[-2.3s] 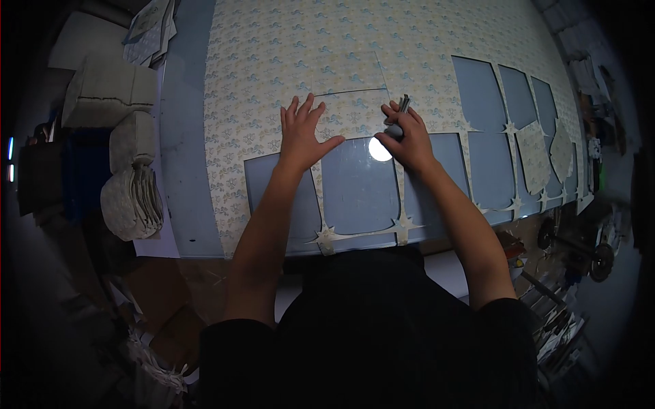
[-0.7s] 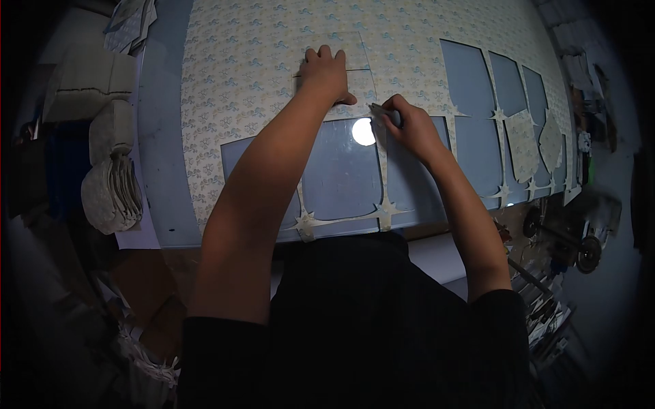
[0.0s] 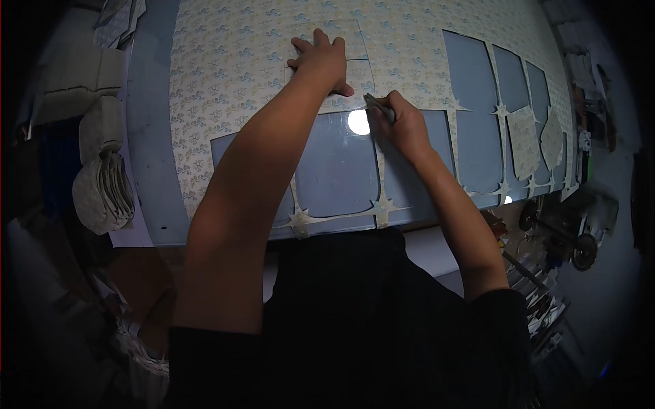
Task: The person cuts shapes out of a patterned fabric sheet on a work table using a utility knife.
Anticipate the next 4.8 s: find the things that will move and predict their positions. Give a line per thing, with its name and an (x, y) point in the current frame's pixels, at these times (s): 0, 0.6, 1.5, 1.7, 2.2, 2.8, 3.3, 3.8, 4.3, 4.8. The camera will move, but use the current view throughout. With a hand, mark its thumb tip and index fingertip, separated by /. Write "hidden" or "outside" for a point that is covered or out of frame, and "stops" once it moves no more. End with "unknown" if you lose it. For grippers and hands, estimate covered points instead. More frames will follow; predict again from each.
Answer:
grey utility knife: (380, 106) (385, 96) (398, 97) (393, 105) (388, 105) (388, 94) (367, 20) (372, 19) (363, 8) (293, 14)
left hand: (349, 92)/(335, 43) (348, 92)/(334, 44) (349, 91)/(340, 37) (352, 85)/(343, 33) (359, 83)/(343, 28) (358, 80)/(342, 29) (357, 83)/(342, 29) (353, 86)/(342, 31) (354, 87)/(346, 32) (353, 86)/(347, 30)
right hand: (375, 111)/(382, 105) (394, 101)/(392, 94) (392, 104)/(396, 96) (385, 105)/(393, 103) (380, 103)/(391, 103) (381, 92)/(392, 91) (359, 22)/(368, 16) (370, 19)/(377, 14) (361, 16)/(362, 9) (292, 23)/(289, 15)

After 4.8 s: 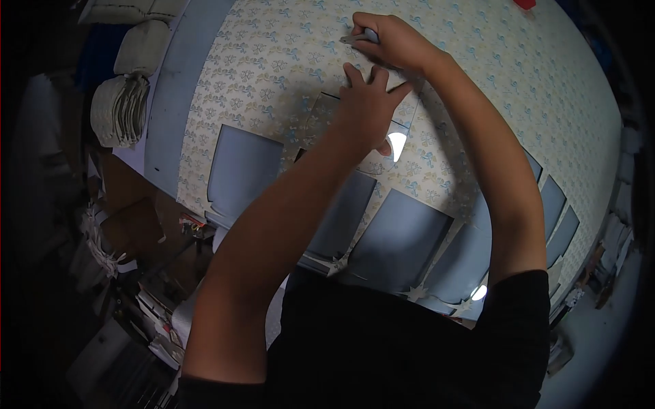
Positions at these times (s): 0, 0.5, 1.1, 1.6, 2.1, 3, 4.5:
grey utility knife: (360, 37) (435, 52) (403, 189) (399, 184) (395, 187) (356, 182) (314, 154)
left hand: (379, 146)/(409, 84) (382, 149)/(376, 89) (358, 155)/(377, 88) (359, 155)/(374, 88) (359, 155)/(373, 88) (358, 150)/(375, 88) (343, 119)/(375, 91)
right hand: (354, 46)/(356, 36) (426, 60)/(426, 47) (400, 196)/(397, 188) (404, 190)/(396, 181) (397, 191)/(395, 183) (355, 186)/(356, 178) (306, 158)/(315, 147)

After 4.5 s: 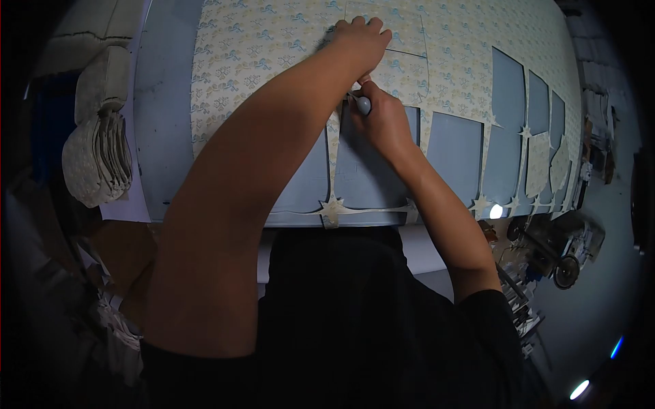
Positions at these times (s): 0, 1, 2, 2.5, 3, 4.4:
grey utility knife: (359, 101) (349, 101) (348, 104) (344, 83) hidden (353, 158)
left hand: (363, 68)/(384, 35) (356, 79)/(384, 34) (364, 72)/(387, 35) (364, 70)/(386, 37) (356, 59)/(384, 52) (374, 62)/(383, 44)
right hand: (352, 107)/(357, 95) (340, 105)/(354, 94) (340, 99)/(351, 102) (334, 77)/(347, 72) (322, 69)/(344, 63) (339, 151)/(348, 144)

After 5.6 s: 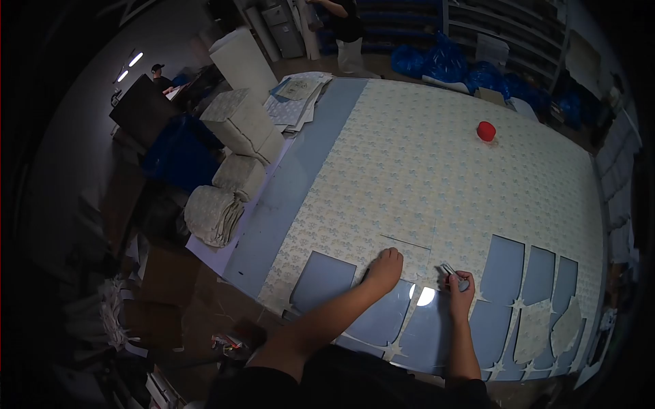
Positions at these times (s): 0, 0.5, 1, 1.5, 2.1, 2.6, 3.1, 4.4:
grey utility knife: (453, 276) (445, 270) (446, 270) (423, 236) (384, 253) (383, 255) (379, 257) (381, 251)
left hand: (391, 269)/(395, 260) (390, 273)/(392, 256) (394, 273)/(392, 257) (399, 275)/(395, 258) (400, 282)/(396, 264) (401, 282)/(395, 266) (403, 281)/(396, 264) (408, 283)/(396, 261)
right hand: (452, 276)/(455, 276) (443, 270)/(446, 268) (445, 270)/(448, 267) (417, 237)/(421, 233) (383, 259)/(383, 253) (381, 260)/(381, 255) (377, 262)/(378, 255) (383, 257)/(379, 253)

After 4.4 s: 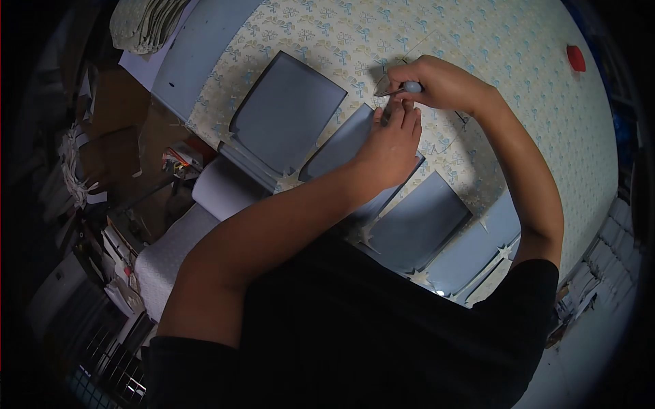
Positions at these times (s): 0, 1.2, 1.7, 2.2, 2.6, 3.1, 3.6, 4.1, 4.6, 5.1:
grey utility knife: (399, 89) (412, 77) (454, 144) (433, 106) (429, 104) (466, 131) (566, 299) (361, 215) (349, 200) (350, 196)
clear plastic template: (433, 94) (434, 91) (419, 100) (291, 83) (290, 91) (291, 89) (292, 87) (294, 89) stops
patterned fabric cutout piece: hidden hidden (430, 101) (438, 82) (437, 79) (444, 82) (575, 194) (496, 215) stops
left hand: (416, 154)/(412, 112) (414, 160)/(414, 112) (398, 156)/(403, 112) (291, 141)/(278, 102) (277, 141)/(277, 110) stops
right hand: (400, 99)/(396, 90) (407, 86)/(403, 76) (438, 154)/(451, 138) (408, 137)/(423, 117) (419, 124)/(420, 113) (440, 139)/(455, 134) (557, 276)/(564, 280) (344, 218)/(356, 217) (332, 205)/(342, 197) (333, 205)/(345, 187)

